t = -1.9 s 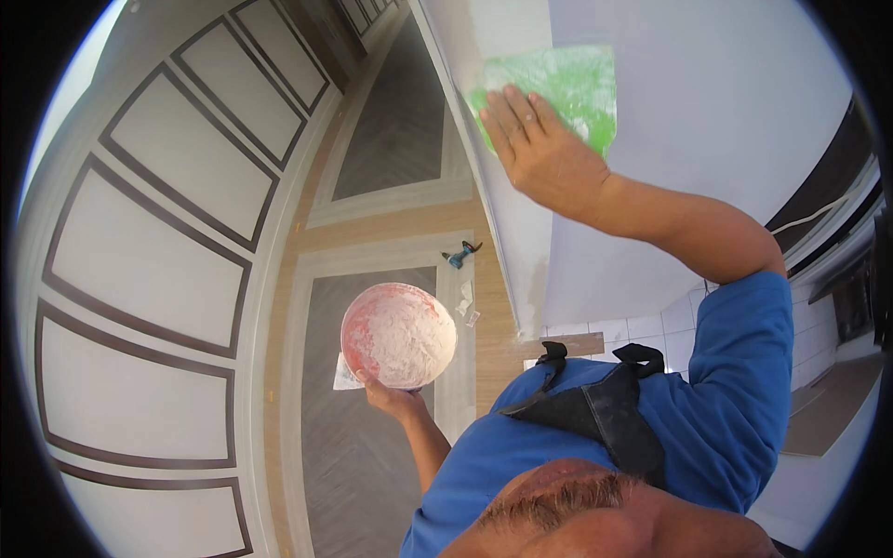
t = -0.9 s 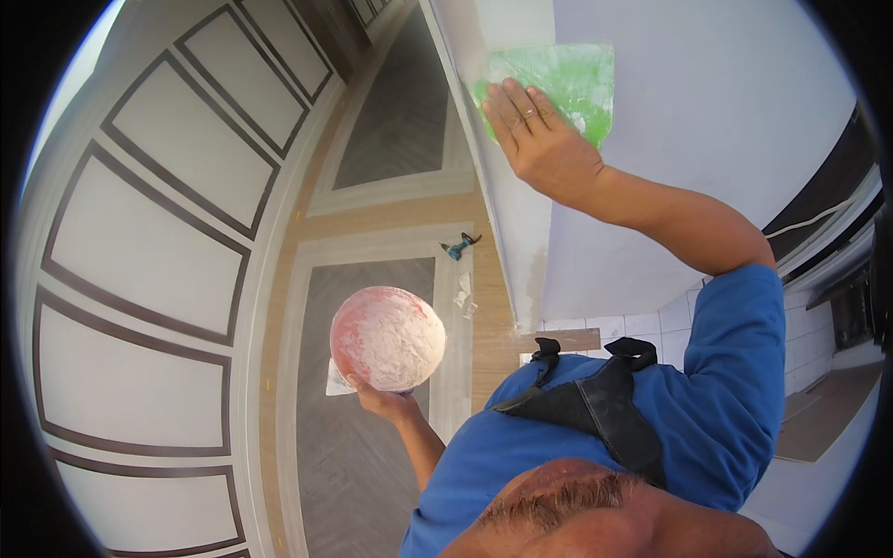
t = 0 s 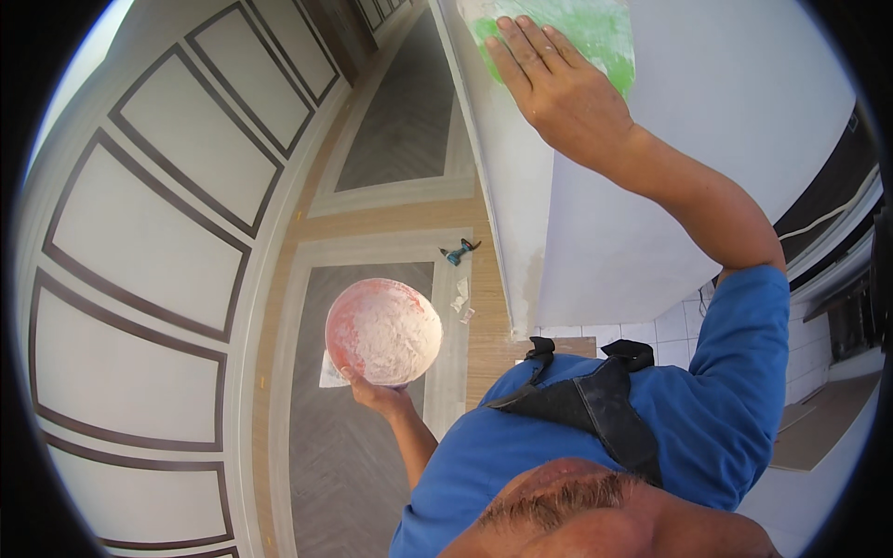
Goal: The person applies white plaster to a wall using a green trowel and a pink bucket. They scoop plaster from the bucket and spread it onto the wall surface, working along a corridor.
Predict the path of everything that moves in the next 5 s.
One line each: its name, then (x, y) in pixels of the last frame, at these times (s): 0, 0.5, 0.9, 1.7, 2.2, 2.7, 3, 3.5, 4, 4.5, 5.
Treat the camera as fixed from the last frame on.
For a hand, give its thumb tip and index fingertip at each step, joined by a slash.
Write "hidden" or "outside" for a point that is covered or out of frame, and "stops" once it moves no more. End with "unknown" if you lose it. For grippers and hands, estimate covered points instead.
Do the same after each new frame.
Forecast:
green plastic trowel: (561, 39) (559, 97) (563, 204) (560, 77) outside (548, 111) (553, 161) (505, 227) (479, 285) (494, 278) (477, 322)
right hand: (531, 79)/(502, 41) (526, 142)/(502, 107) (547, 242)/(522, 210) outside outside (512, 155)/(489, 120) (522, 203)/(503, 172) (532, 251)/(510, 222) (495, 291)/(484, 276) (515, 269)/(510, 253) (495, 326)/(468, 316)

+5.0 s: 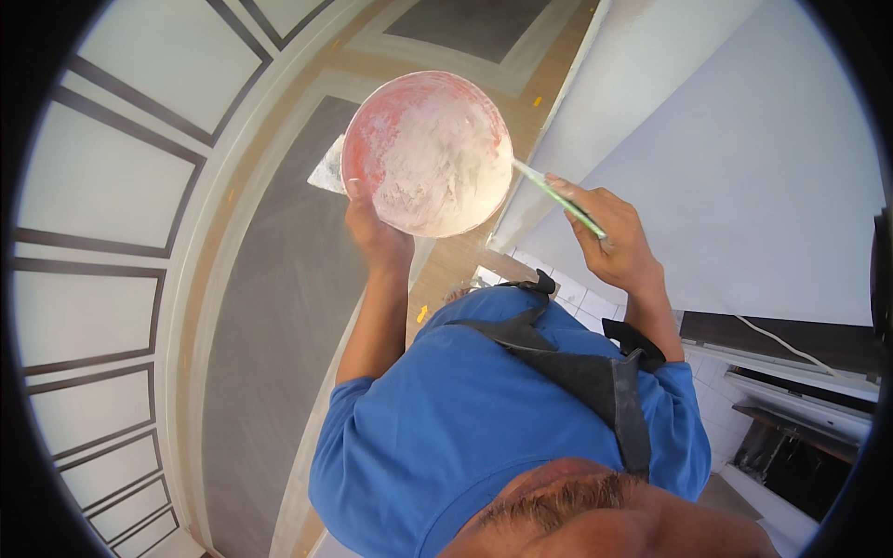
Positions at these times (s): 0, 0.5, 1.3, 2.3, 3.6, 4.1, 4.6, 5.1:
green plastic trowel: (561, 199) (485, 196) (545, 195) (723, 14) hidden hidden hidden (790, 39)
pink plaster bucket: (427, 153) (430, 156) (419, 153) (400, 160) stops
metal putty knife: (329, 169) (334, 162) (326, 172) (312, 186) (311, 191) stops
left hand: (348, 182)/(370, 147) (399, 187)/(385, 157) (378, 182)/(375, 165) (336, 186)/(345, 164) (330, 187)/(343, 166) (326, 190)/(341, 168) stops
right hand: (576, 217)/(558, 188) (541, 200)/(504, 191) (566, 195)/(535, 183) (722, 67)/(678, 45) (776, 46)/outside unknown

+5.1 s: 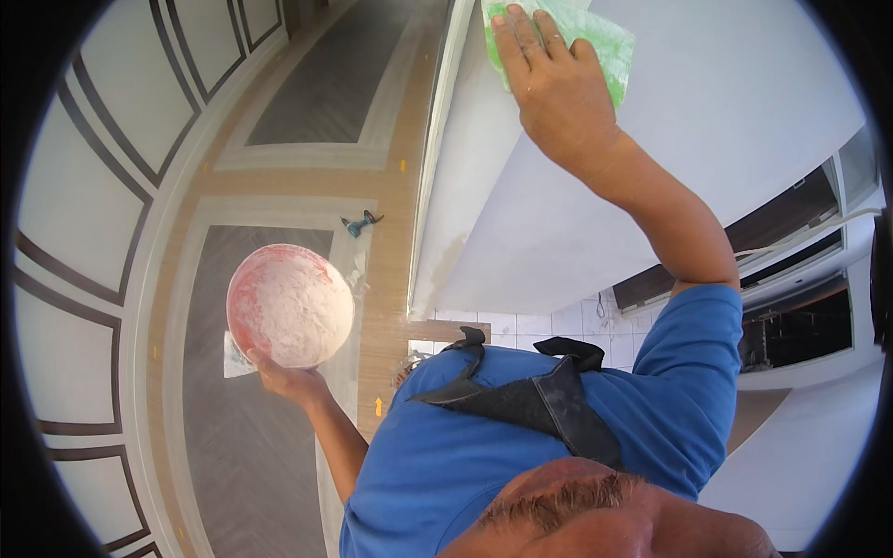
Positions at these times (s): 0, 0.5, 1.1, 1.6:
green plastic trowel: (564, 49) (536, 115) (507, 177) (582, 76)
right hand: (532, 71)/(513, 25) (500, 138)/(480, 103) (480, 198)/(460, 170) (529, 90)/(526, 44)

